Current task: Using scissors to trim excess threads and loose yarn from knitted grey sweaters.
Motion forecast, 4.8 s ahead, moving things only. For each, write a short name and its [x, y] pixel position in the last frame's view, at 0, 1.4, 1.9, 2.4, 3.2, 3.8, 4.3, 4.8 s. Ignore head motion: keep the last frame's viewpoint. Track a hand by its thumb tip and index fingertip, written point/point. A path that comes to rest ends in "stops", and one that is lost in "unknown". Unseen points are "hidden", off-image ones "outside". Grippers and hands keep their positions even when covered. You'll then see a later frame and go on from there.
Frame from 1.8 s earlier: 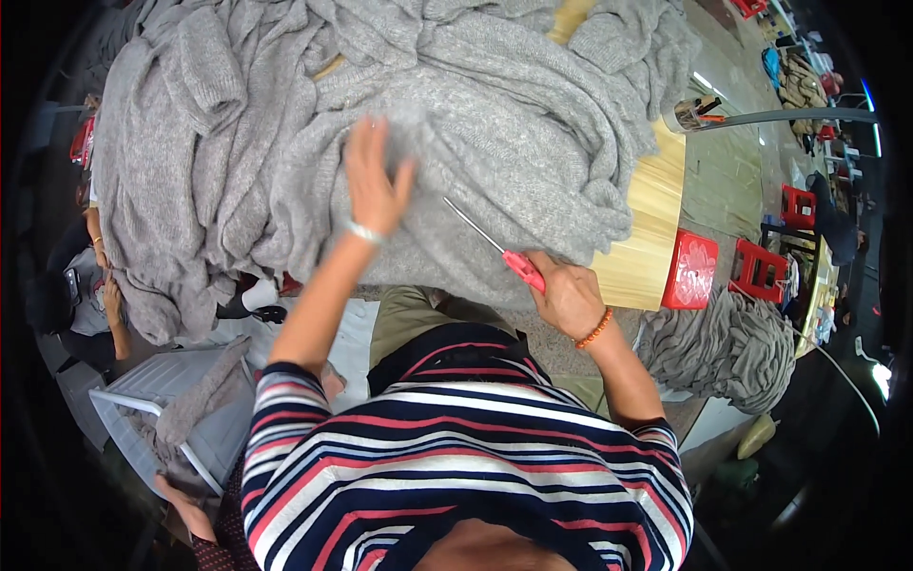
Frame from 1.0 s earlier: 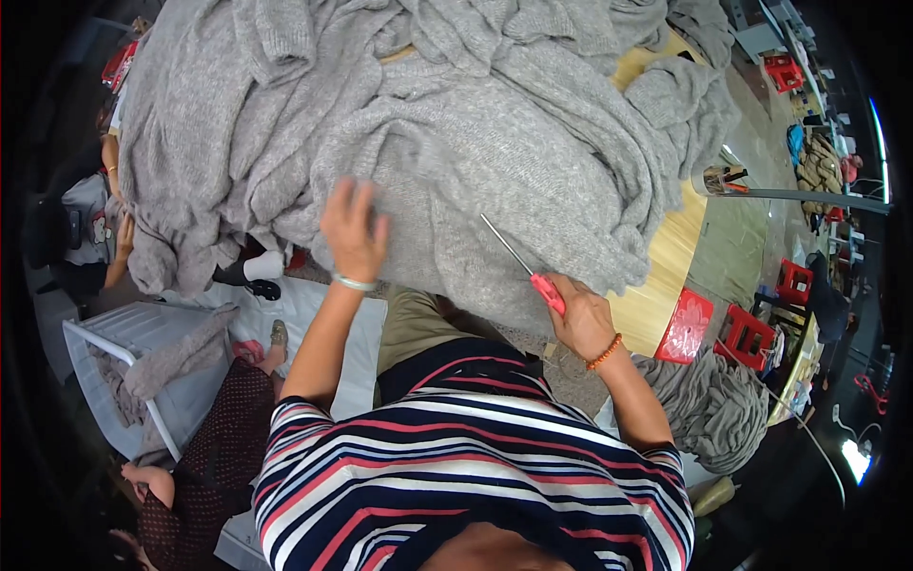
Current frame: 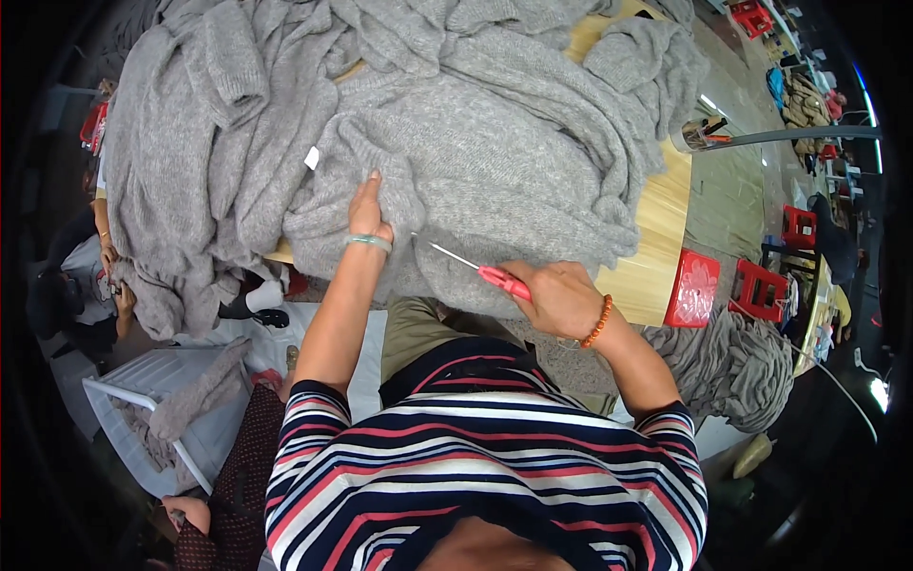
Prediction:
red-handled scissors: [479, 268] hidden hidden [681, 232] [602, 216] [657, 246] [625, 263] [599, 272]
grey knitted sweater: [471, 193] [520, 276] [568, 164] [599, 32] [561, 16] [561, 16] hidden hidden
grey knitted sweater: hidden [528, 160] [528, 160] [528, 160] [487, 191] [511, 180] [494, 209] [491, 212]
left hand: [376, 173]/[383, 171] [450, 329]/[447, 216] [528, 123]/[544, 119] outside [409, 200]/[385, 173] [341, 189]/[339, 168] [443, 272]/[433, 233] [417, 304]/[420, 281]
right hand: [516, 297]/[509, 280] [570, 347]/[562, 323] [657, 221]/[658, 198] [669, 257]/[677, 245] [611, 248]/[613, 222] [659, 277]/[661, 246] [622, 302]/[632, 266] [606, 305]/[609, 278]

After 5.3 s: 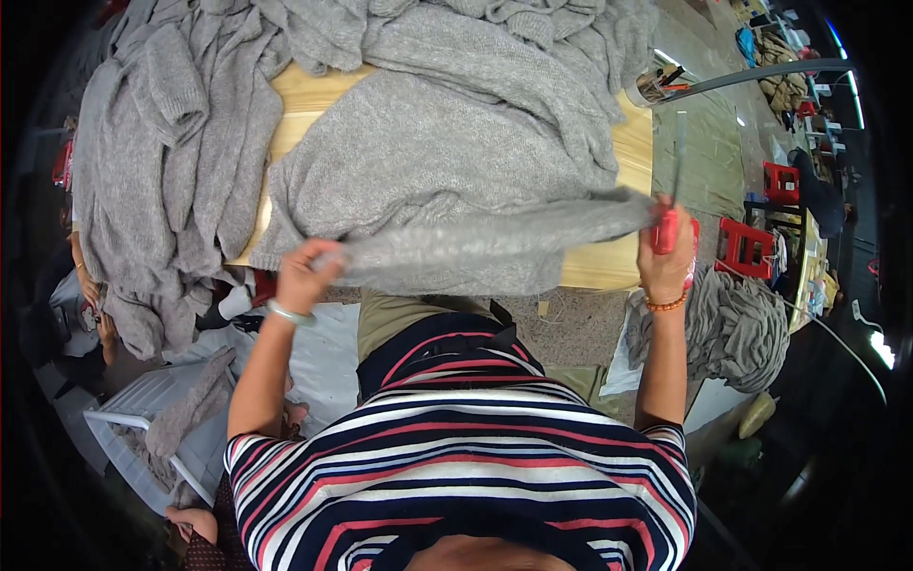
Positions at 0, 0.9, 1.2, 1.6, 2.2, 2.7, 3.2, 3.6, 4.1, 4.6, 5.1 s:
red-handled scissors: [671, 200] [525, 280] [488, 266] [483, 275] [476, 289] [462, 284] [438, 281] [456, 280] [449, 275] [458, 276] [443, 294]
grey knitted sweater: [442, 186] [425, 175] [430, 175] [426, 179] [424, 184] [413, 183] [410, 181] [411, 186] [394, 191] [405, 192] [404, 192]
left hand: [338, 263]/[340, 253] [434, 257]/[451, 220] [428, 263]/[448, 220] [427, 266]/[444, 224] [411, 270]/[419, 234] [375, 267]/[375, 239] [354, 252]/[342, 230] [332, 285]/[325, 262] [332, 267]/[331, 262] [337, 273]/[340, 249] [353, 272]/[352, 248]
right hand: [644, 227]/[659, 198] [551, 294]/[542, 270] [515, 285]/[514, 267] [510, 296]/[506, 273] [502, 309]/[501, 288] [490, 299]/[481, 276] [467, 294]/[466, 278] [485, 294]/[476, 273] [479, 292]/[466, 269] [487, 294]/[475, 268] [476, 310]/[462, 284]

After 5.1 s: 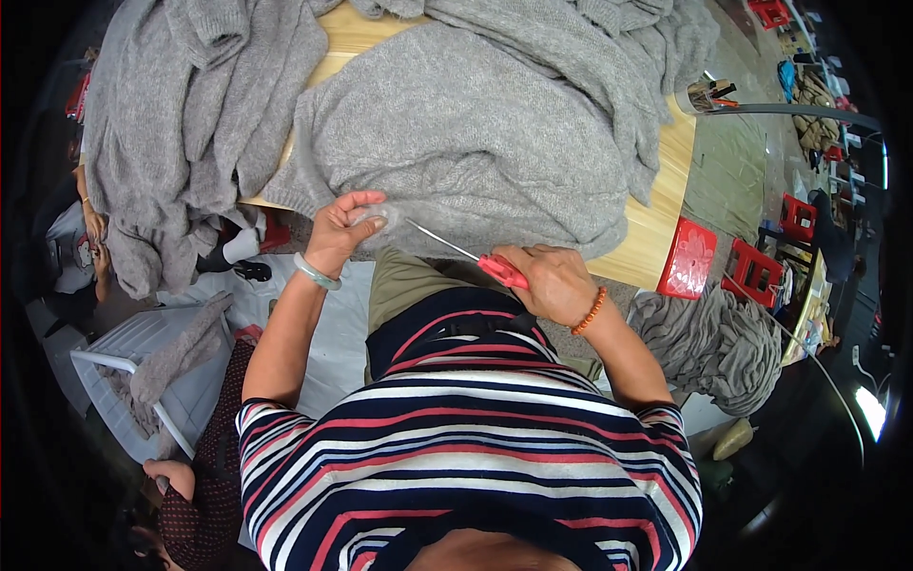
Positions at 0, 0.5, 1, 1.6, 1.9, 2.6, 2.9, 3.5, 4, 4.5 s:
red-handled scissors: [478, 260] [470, 258] [483, 255] [478, 267] [540, 229] [437, 230] [448, 236] [647, 123] [477, 180] [496, 207]
grey knitted sweater: [456, 146] [459, 146] [458, 146] [466, 146] [453, 137] [466, 141] [474, 140] [480, 123] [491, 121] [489, 130]
left hand: [382, 223]/[383, 198] [383, 225]/[390, 202] [374, 224]/[381, 180] [385, 223]/[394, 182] [483, 213]/[494, 180] [335, 142]/[314, 94] [332, 134]/[332, 126] [351, 160]/[342, 141] [357, 115]/[365, 115] [436, 166]/[413, 151]
right hand: [510, 281]/[500, 252] [501, 282]/[496, 255] [512, 280]/[508, 254] [508, 289]/[504, 264] [546, 255]/[548, 230] [465, 255]/[457, 205] [482, 248]/[479, 236] [632, 152]/[642, 134] [494, 213]/[489, 179] [516, 233]/[512, 202]

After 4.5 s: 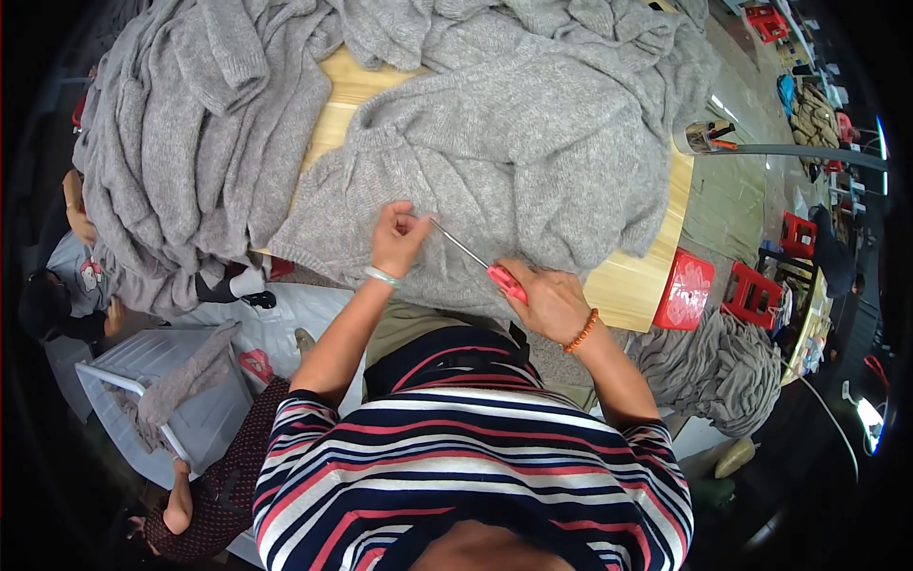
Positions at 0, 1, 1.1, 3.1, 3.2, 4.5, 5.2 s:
red-handled scissors: [488, 268] [481, 269] [482, 269] [475, 246] [536, 209] [545, 224] [489, 120]
grey knitted sweater: [485, 186] [491, 181] [491, 181] [508, 146] [513, 118] [569, 58] [569, 58]
grey knitted sweater: hidden hidden hidden [538, 186] [538, 186] [453, 210] [452, 205]
left hand: [433, 222]/[412, 204] [395, 212]/[392, 203] [399, 213]/[392, 203] [437, 53]/[444, 21] outside [339, 197]/[332, 188] [332, 186]/[332, 171]
right hand: [506, 293]/[503, 264] [498, 299]/[498, 276] [499, 295]/[500, 272] [479, 259]/[485, 241] [529, 213]/[537, 211] [561, 252]/[561, 230] [517, 139]/[511, 127]

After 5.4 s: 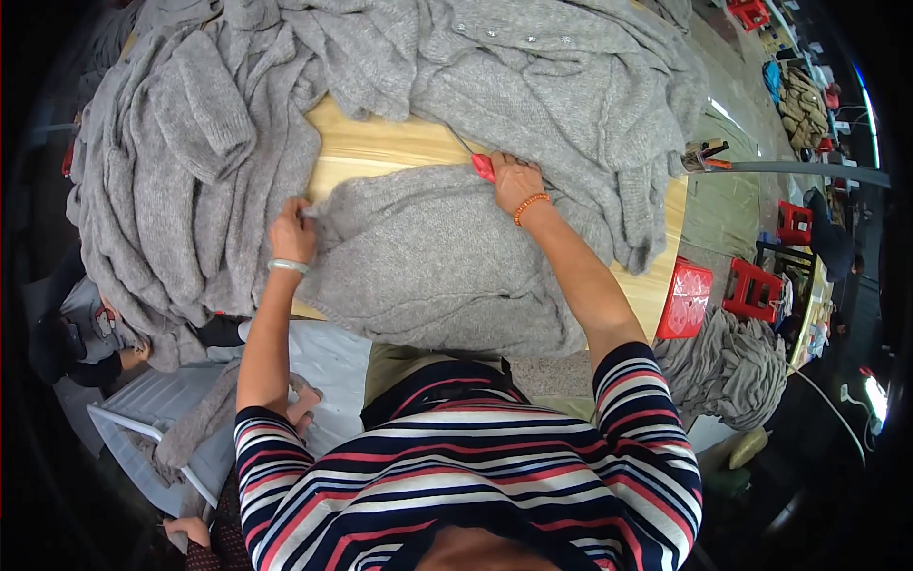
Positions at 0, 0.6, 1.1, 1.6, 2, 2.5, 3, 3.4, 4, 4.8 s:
red-handled scissors: [475, 157] [617, 250] [517, 279] [412, 248] [433, 256] [445, 228] [426, 220] [426, 250] [450, 265] [458, 249]
grey knitted sweater: [442, 257] [470, 243] [460, 245] [455, 237] [452, 234] [453, 225] [448, 216] [447, 218] [440, 225] [433, 228]
left hand: [306, 215]/[305, 206] [306, 158]/[300, 151] [340, 197]/[336, 202] [343, 200]/[337, 199] [336, 184]/[339, 186] [343, 132]/[338, 134] [347, 159]/[346, 152] [344, 160]/[345, 154] [363, 198]/[357, 196] [304, 159]/[308, 160]
right hand: [502, 176]/[497, 164] [628, 268]/[626, 244] [533, 303]/[532, 269] [433, 272]/[436, 254] [453, 277]/[452, 255] [458, 254]/[457, 225] [441, 243]/[445, 221] [448, 270]/[445, 245] [470, 289]/[464, 261] [476, 275]/[469, 247]

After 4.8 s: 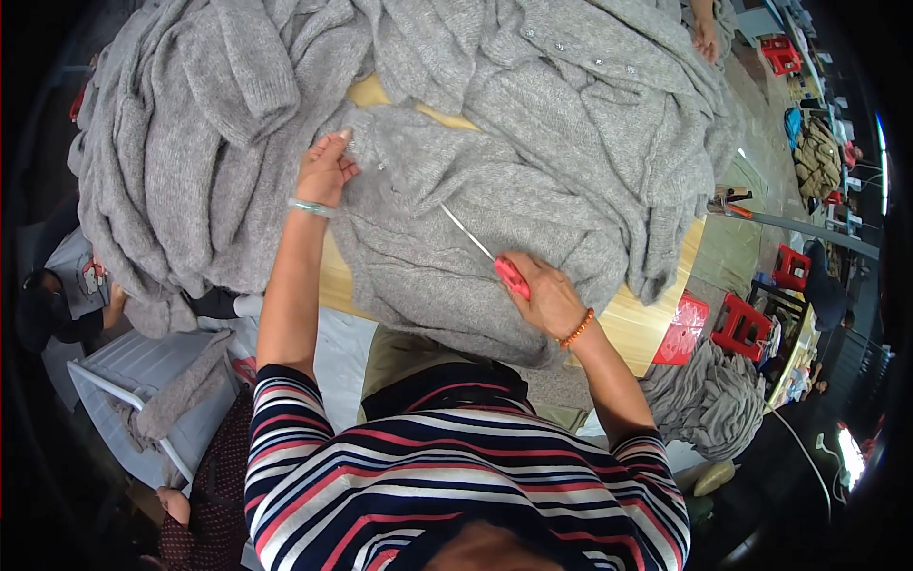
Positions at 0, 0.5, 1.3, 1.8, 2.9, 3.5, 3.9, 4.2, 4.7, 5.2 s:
red-handled scissors: [494, 258] [520, 181] [616, 286] [631, 274] [652, 228] [636, 242] [522, 337] [532, 345] [641, 320] [625, 277]
grey knitted sweater: [478, 236] [460, 233] [490, 255] [491, 261] [500, 262] [496, 254] [485, 248] [489, 249] [519, 273] [518, 246]
left hand: [343, 136]/[347, 138] [331, 135]/[339, 128] [400, 219]/[406, 211] [402, 205]/[405, 204] [356, 154]/[361, 154] [378, 206]/[377, 204] [387, 328]/[399, 295] [360, 318]/[380, 297] [350, 212]/[351, 201] [387, 157]/[384, 145]
right hand: [508, 287]/[505, 258] [530, 215]/[534, 188] [612, 309]/[618, 288] [623, 301]/[632, 278] [645, 256]/[655, 236] [625, 271]/[637, 250] [531, 361]/[536, 336] [538, 371]/[546, 343] [620, 333]/[633, 315] [615, 303]/[629, 281]

